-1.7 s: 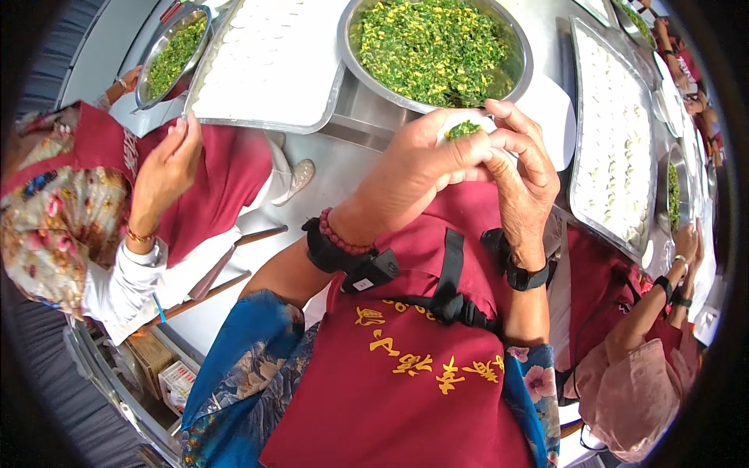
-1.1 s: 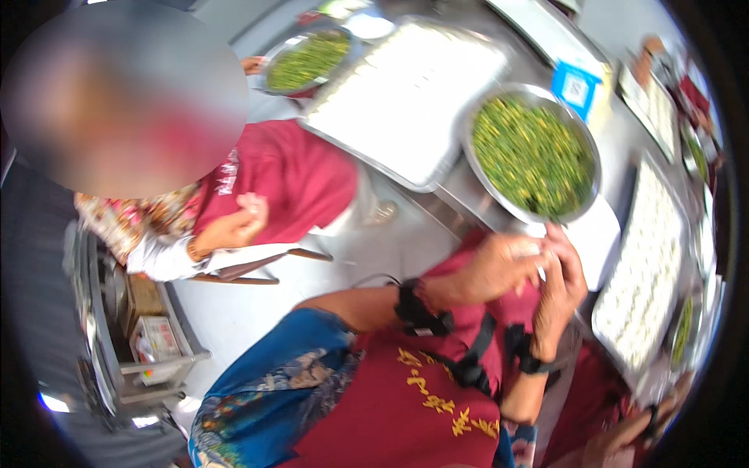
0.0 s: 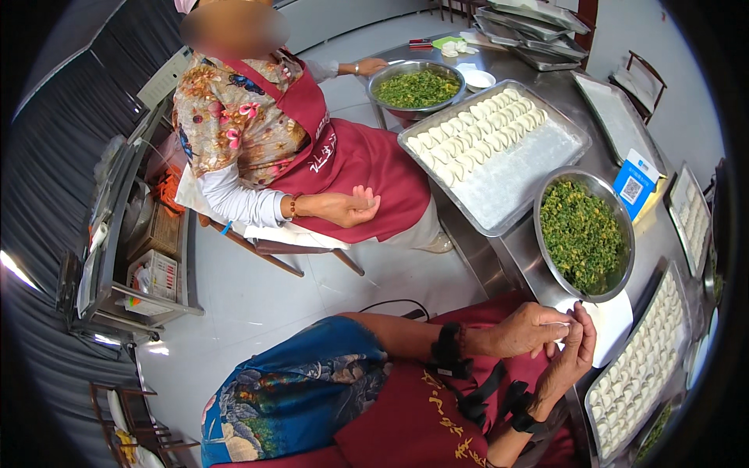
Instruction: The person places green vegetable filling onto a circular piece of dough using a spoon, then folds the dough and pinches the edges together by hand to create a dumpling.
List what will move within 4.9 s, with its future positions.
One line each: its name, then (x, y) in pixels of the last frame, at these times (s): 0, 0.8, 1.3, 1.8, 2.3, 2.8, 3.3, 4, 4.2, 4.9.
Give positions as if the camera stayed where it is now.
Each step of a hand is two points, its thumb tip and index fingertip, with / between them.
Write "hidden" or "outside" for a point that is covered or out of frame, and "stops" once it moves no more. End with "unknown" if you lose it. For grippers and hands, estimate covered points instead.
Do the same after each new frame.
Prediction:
dumpling with green vegetable filling: (563, 331) (568, 324) (561, 320) (556, 322) (554, 323) (548, 322) (552, 333) (540, 325) (534, 327) (528, 322)
left hand: (566, 327)/(573, 329) (557, 323)/(572, 308) (552, 318)/(567, 306) (553, 318)/(567, 307) (551, 327)/(565, 316) (552, 329)/(568, 309) (553, 328)/(566, 322) (544, 284)/(557, 323) (548, 287)/(552, 327) (536, 294)/(550, 318)
right hand: (580, 324)/(580, 312) (564, 326)/(562, 315) (564, 329)/(565, 309) (569, 328)/(571, 315) (562, 331)/(570, 324) (558, 331)/(563, 320) (552, 333)/(561, 323) (541, 334)/(551, 326) (538, 335)/(548, 324) (531, 330)/(541, 322)

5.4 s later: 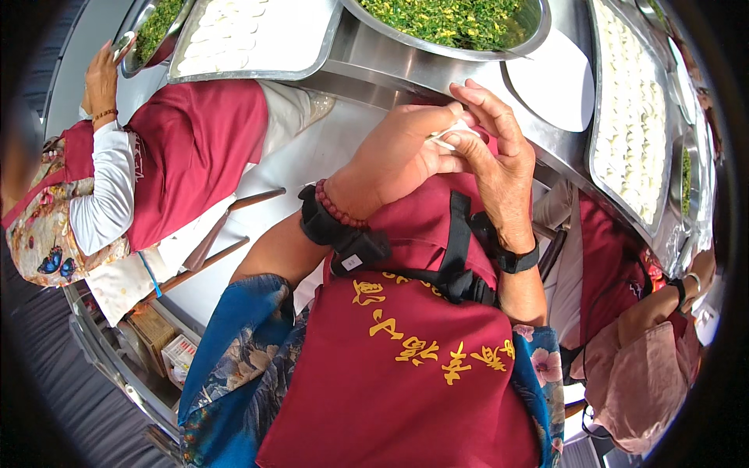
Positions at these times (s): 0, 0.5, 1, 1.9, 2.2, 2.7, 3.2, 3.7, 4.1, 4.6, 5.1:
dumpling with green vegetable filling: (454, 136) (450, 114) (448, 121) (463, 128) (465, 128) (459, 138) (464, 143) (469, 148) stops
left hand: (448, 100)/(476, 111) (421, 85)/(468, 99) (438, 93)/(470, 96) (445, 91)/(475, 97) (436, 79)/(481, 104) (417, 74)/(472, 101) (430, 84)/(479, 110) (434, 75)/(483, 109) (442, 75)/(492, 112) (438, 79)/(493, 111) (441, 81)/(497, 111)
right hand: (450, 133)/(461, 103) (452, 126)/(461, 107) (457, 130)/(461, 113) (460, 123)/(464, 106) (460, 123)/(460, 106) (464, 129)/(454, 120) (469, 133)/(456, 125) (463, 127)/(457, 121) (466, 125)/(459, 115) (465, 125)/(456, 112) (470, 128)/(463, 119)

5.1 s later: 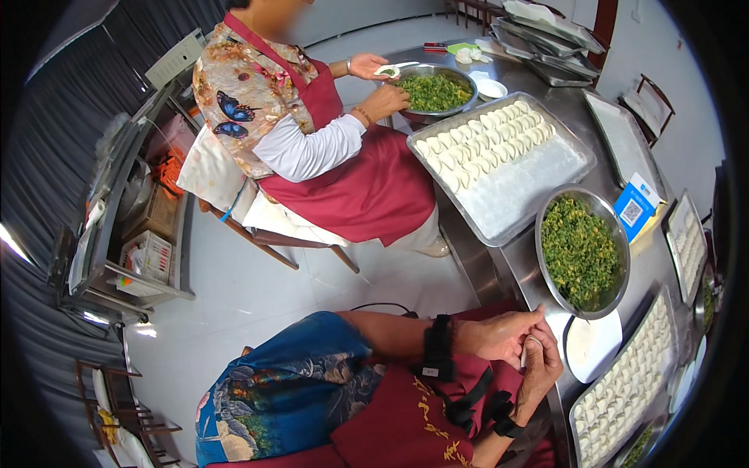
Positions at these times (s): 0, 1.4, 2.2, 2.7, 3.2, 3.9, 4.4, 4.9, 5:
dumpling with green vegetable filling: (525, 350) (516, 352) (529, 350) (537, 349) (545, 349) stops
left hand: (542, 305)/(552, 340) (532, 299)/(538, 329) (538, 306)/(547, 340) (547, 309)/(553, 343) (562, 309)/(566, 340) (556, 329)/(562, 343) stops
right hand: (532, 340)/(532, 333) (522, 340)/(525, 332) (522, 346)/(523, 339) (537, 354)/(545, 339) (546, 353)/(557, 339) stops

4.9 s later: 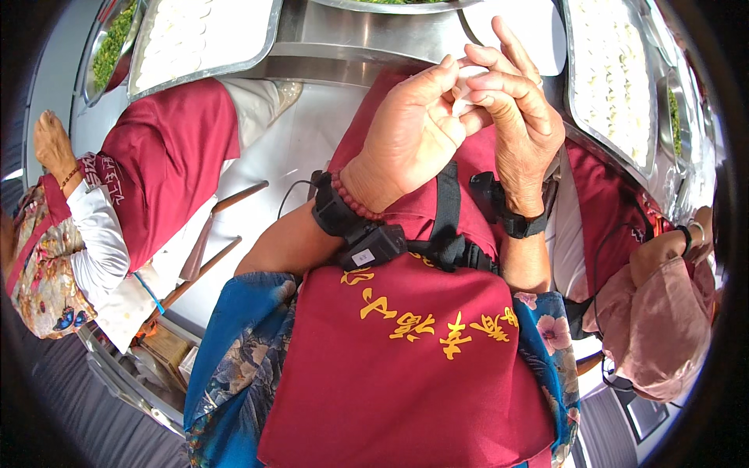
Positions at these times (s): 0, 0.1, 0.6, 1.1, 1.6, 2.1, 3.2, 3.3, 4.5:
dumpling with green vegetable filling: (467, 88) (464, 85) (468, 80) (477, 87) (486, 94) (590, 29) (613, 13) (613, 14) hidden
left hand: (437, 59)/(469, 63) (439, 54)/(473, 57) (425, 38)/(476, 48) (443, 40)/(496, 82) (451, 27)/(505, 81) (436, 37)/(446, 53) (420, 56)/(429, 67) (420, 57)/(429, 67) (447, 52)/(456, 59)
right hand: (478, 93)/(473, 73) (474, 90)/(470, 63) (469, 91)/(469, 63) (461, 121)/(459, 117) (502, 104)/(494, 95) (601, 19)/(589, 16) (614, 2)/(614, 7) (614, 3)/(614, 7) (478, 51)/(491, 27)

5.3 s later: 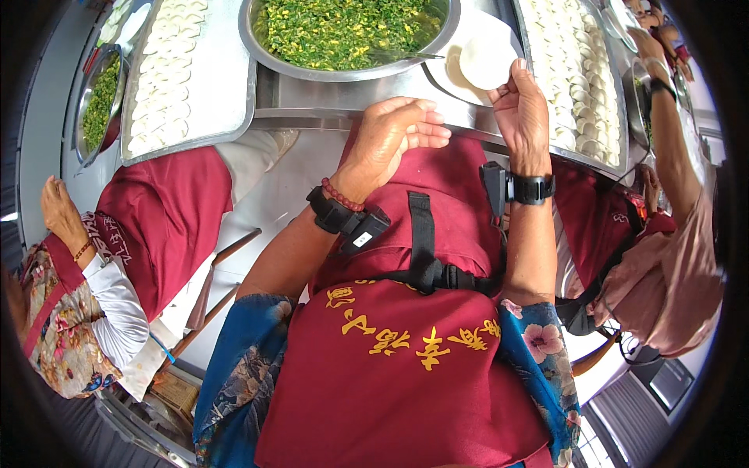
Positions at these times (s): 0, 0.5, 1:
round white dough wrapper: (487, 62) (420, 103) (351, 128)
left hand: (423, 104)/(437, 108) (411, 103)/(429, 86) (328, 116)/(356, 104)
right hand: (518, 65)/(507, 59) (456, 92)/(446, 91) (409, 65)/(409, 47)

